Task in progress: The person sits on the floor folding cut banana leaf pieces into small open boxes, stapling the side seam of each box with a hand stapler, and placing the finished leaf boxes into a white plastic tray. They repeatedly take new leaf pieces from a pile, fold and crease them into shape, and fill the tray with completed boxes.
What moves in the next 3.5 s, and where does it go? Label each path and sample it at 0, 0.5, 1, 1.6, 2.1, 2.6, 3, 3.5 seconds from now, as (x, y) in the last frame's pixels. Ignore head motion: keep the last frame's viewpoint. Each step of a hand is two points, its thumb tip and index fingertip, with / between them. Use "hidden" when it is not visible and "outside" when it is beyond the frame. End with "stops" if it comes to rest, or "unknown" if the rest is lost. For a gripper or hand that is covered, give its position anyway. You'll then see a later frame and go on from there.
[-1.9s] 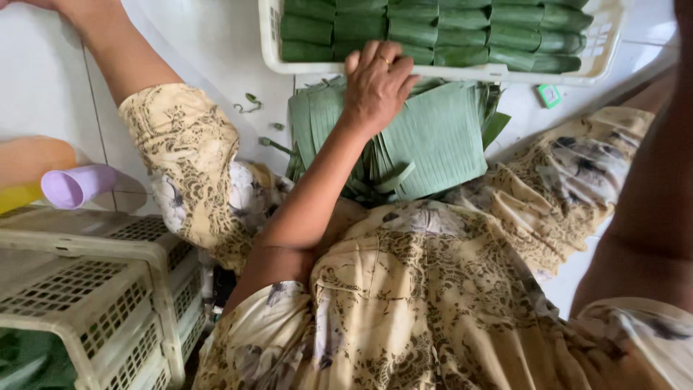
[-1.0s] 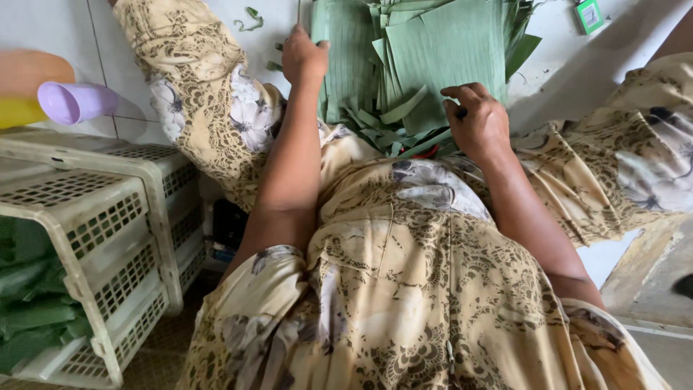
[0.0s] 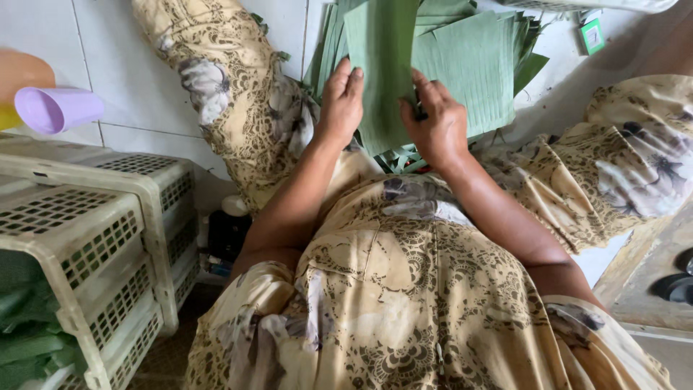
small black hand stapler: (420, 110) (414, 96) (433, 94) (475, 58) (474, 82) (473, 110) (472, 134) (492, 166)
narrow banana leaf strip: (382, 70) (378, 73) (396, 83) (384, 126) (409, 116) (412, 100) (427, 129) (456, 134)
left hand: (362, 67)/(368, 70) (364, 54)/(370, 68) (392, 87)/(395, 72) (377, 115)/(381, 91) (396, 106)/(398, 113) (383, 77)/(402, 75) (416, 92)/(425, 94) (429, 135)/(441, 131)
right hand: (402, 103)/(410, 72) (392, 85)/(403, 60) (410, 90)/(408, 89) (459, 52)/(463, 38) unknown

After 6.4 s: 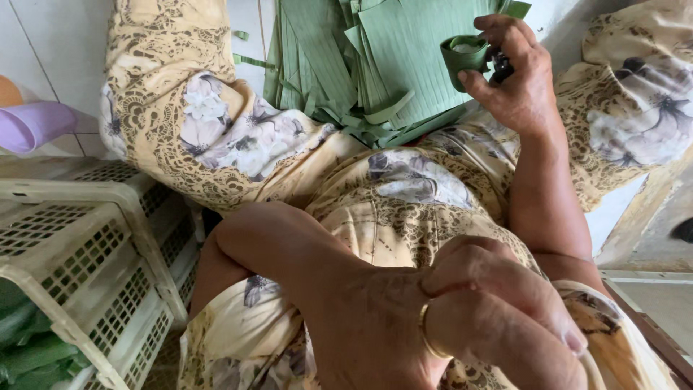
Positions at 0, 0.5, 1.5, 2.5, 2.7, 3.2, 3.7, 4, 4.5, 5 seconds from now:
small black hand stapler: (500, 67) (488, 64) (493, 44) (476, 41) (460, 57) (437, 75) (438, 109) (430, 101) (450, 94) (441, 85)
narrow banana leaf strip: (465, 62) (456, 62) (452, 35) (441, 35) (422, 51) hidden hidden hidden hidden hidden
wide banana leaf sheet: (417, 54) (417, 54) (417, 54) (387, 45) (368, 52) (400, 70) (394, 70) (400, 70) (402, 123) (397, 134)
left hand: (521, 276)/(496, 290) (587, 324)/(576, 347) (434, 337)/outside (355, 34)/(350, 35) (354, 50)/(362, 39) (408, 84)/(408, 61) (403, 84)/(403, 61) (409, 87)/(402, 35) (406, 114)/(403, 80) (387, 82)/(396, 74)
right hand: (470, 74)/(485, 45) (460, 76)/(471, 39) (451, 49)/(469, 22) (439, 41)/(454, 17) (429, 53)/(437, 34) (412, 77)/(415, 65) (417, 103)/(419, 71) (403, 101)/(418, 66) (416, 91)/(426, 56) (412, 76)/(417, 75)

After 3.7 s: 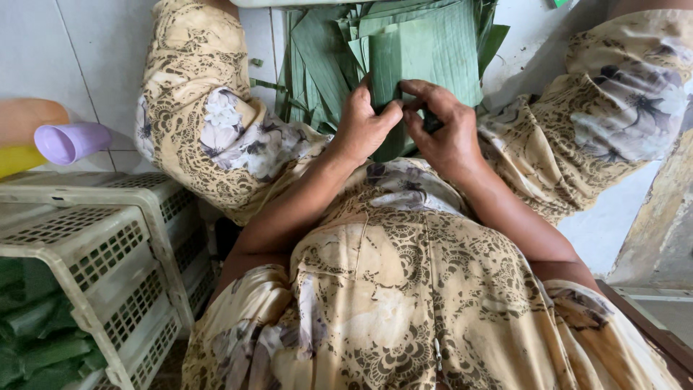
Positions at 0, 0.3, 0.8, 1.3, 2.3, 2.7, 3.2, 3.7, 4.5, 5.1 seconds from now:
small black hand stapler: (429, 119) (422, 113) (440, 107) (434, 100) (434, 121) (429, 119) (419, 139) (409, 159) (431, 132) (435, 146)
wide banana leaf sheet: (388, 87) (393, 86) (397, 133) (395, 145) (404, 160) (403, 164) (367, 164) (375, 181) (379, 174) (391, 109)
left hand: (399, 101)/(399, 81) (403, 102)/(395, 58) (401, 125)/(398, 97) (384, 100)/(392, 92) (399, 123)/(394, 109) (383, 111)/(394, 111) (365, 111)/(376, 121) (392, 138)/(388, 140) (379, 130)/(391, 133) (392, 123)/(383, 95)
right hand: (409, 114)/(409, 86) (398, 114)/(409, 83) (409, 105)/(418, 75) (407, 93)/(411, 93) (409, 118)/(406, 109) (405, 116)/(406, 115) (406, 141)/(392, 128) (398, 176)/(406, 137) (413, 135)/(416, 105) (420, 156)/(418, 122)

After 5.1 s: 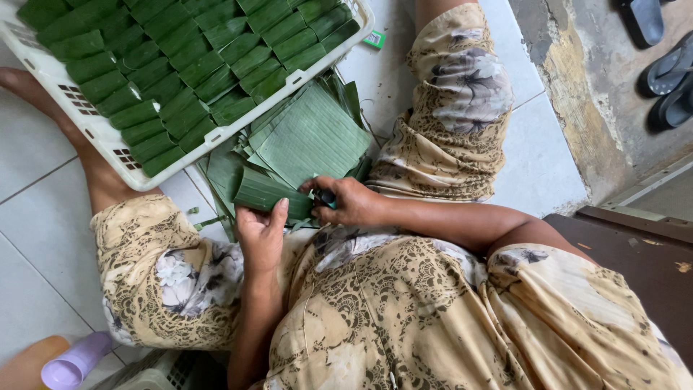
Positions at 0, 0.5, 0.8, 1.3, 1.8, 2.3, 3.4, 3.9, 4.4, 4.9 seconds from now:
small black hand stapler: (325, 197) (324, 184) (330, 187) (328, 202) (326, 199) (325, 175) (308, 199) (306, 204) (321, 139) (317, 151)
wide banana leaf sheet: (271, 195) (309, 215) (321, 225) (321, 227) (320, 227) (294, 208) (294, 224) (298, 226) (248, 228) hidden
left hand: (283, 202)/(264, 186) (289, 200)/(292, 188) (303, 215)/(304, 206) (303, 213)/(286, 205) (303, 210)/(299, 208) (269, 188)/(283, 184) (288, 200)/(287, 199) (294, 201)/(294, 202) (226, 218)/(229, 194) outside
right hand: (317, 212)/(303, 189) (311, 198)/(310, 184) (315, 195)/(311, 190) (315, 213)/(312, 202) (313, 207)/(308, 197) (306, 184)/(305, 180) (309, 220)/(297, 188) (307, 217)/(306, 195) (315, 146)/(315, 140) (307, 159)/(311, 148)

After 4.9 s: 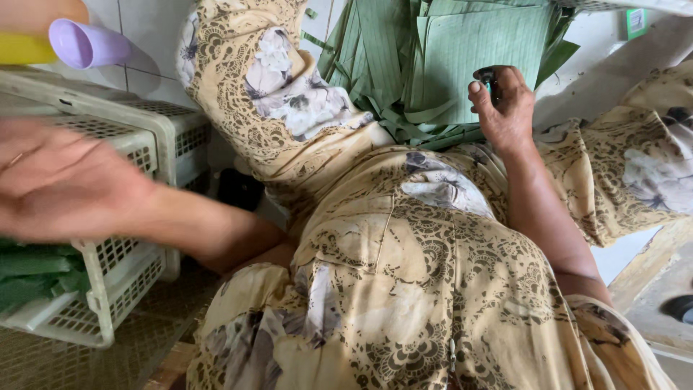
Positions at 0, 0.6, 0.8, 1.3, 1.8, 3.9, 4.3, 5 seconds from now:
small black hand stapler: (487, 85) (474, 99) (469, 105) (470, 78) (483, 59) hidden hidden (471, 80)
narrow banana leaf strip: hidden (369, 48) (369, 43) (399, 49) (448, 43) (404, 26) (414, 33) (422, 50)
torn banana leaf piece: hidden hidden hidden hidden (389, 3) (350, 13) stops
small dark green leaf packet: hidden hidden hidden hidden hidden hidden outside (431, 46)
left hand: (43, 156)/(57, 131) (371, 27)/(350, 18) (361, 18)/(352, 9) (379, 18)/outside outside (400, 4)/outside (410, 12)/outside (427, 25)/(438, 16)
right hand: (474, 83)/(483, 75) (457, 97)/(471, 82) (448, 102)/(468, 90) (445, 66)/(445, 60) (478, 46)/(484, 41) unknown

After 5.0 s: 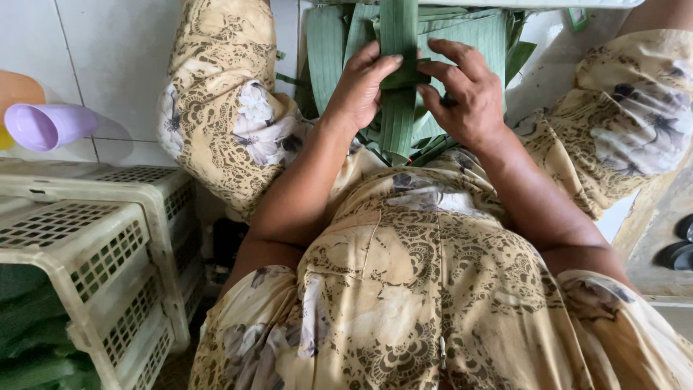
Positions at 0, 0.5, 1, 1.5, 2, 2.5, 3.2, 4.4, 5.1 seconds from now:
small black hand stapler: (448, 100) (463, 91) (441, 123) (462, 99) (444, 111) (454, 97) (468, 77) (472, 114) (450, 124)
narrow banana leaf strip: (397, 78) (427, 65) (412, 76) (428, 74) (412, 103) (423, 89) (437, 68) hidden hidden
wide banana leaf sheet: (466, 38) (466, 38) (466, 38) (466, 38) (466, 38) (466, 38) (470, 73) (468, 131) (478, 134)
left hand: (397, 56)/(405, 47) (408, 68)/(418, 63) (409, 80)/(413, 79) (412, 70)/(423, 60) (424, 110)/(410, 98) (392, 85)/(379, 88) (393, 55)/(391, 59) (415, 110)/(415, 98) (425, 111)/(415, 69)
right hand: (420, 88)/(421, 67) (436, 76)/(450, 62) (422, 115)/(425, 93) (442, 81)/(445, 70) (420, 125)/(425, 99) (413, 134)/(408, 121) (444, 72)/(453, 63) (448, 105)/(449, 98) (425, 124)/(442, 89)

